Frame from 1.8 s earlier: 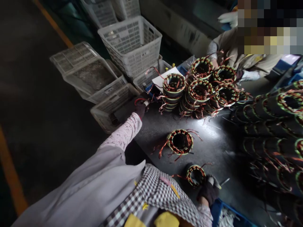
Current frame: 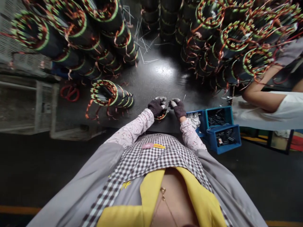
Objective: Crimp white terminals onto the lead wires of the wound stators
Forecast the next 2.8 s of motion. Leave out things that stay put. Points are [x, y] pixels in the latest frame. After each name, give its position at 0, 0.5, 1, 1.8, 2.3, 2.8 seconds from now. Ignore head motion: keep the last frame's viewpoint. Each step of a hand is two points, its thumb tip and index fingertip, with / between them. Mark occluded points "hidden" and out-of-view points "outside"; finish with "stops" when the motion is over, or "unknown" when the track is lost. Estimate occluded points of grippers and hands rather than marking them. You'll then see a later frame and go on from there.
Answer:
right hand: [171, 101]/[171, 101] [170, 102]/[170, 102] [169, 101]/[169, 102] [170, 102]/[169, 102] [165, 104]/[165, 105] [165, 106]/[164, 106]

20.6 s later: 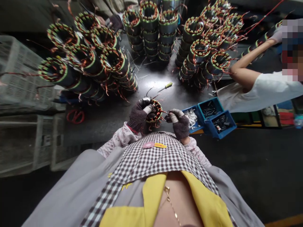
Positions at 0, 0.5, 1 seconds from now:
black insulating sleeves: [166, 114] [172, 114] [169, 125]
right hand: [170, 113]/[169, 112] [167, 110]/[167, 106] [171, 123]/[170, 121]

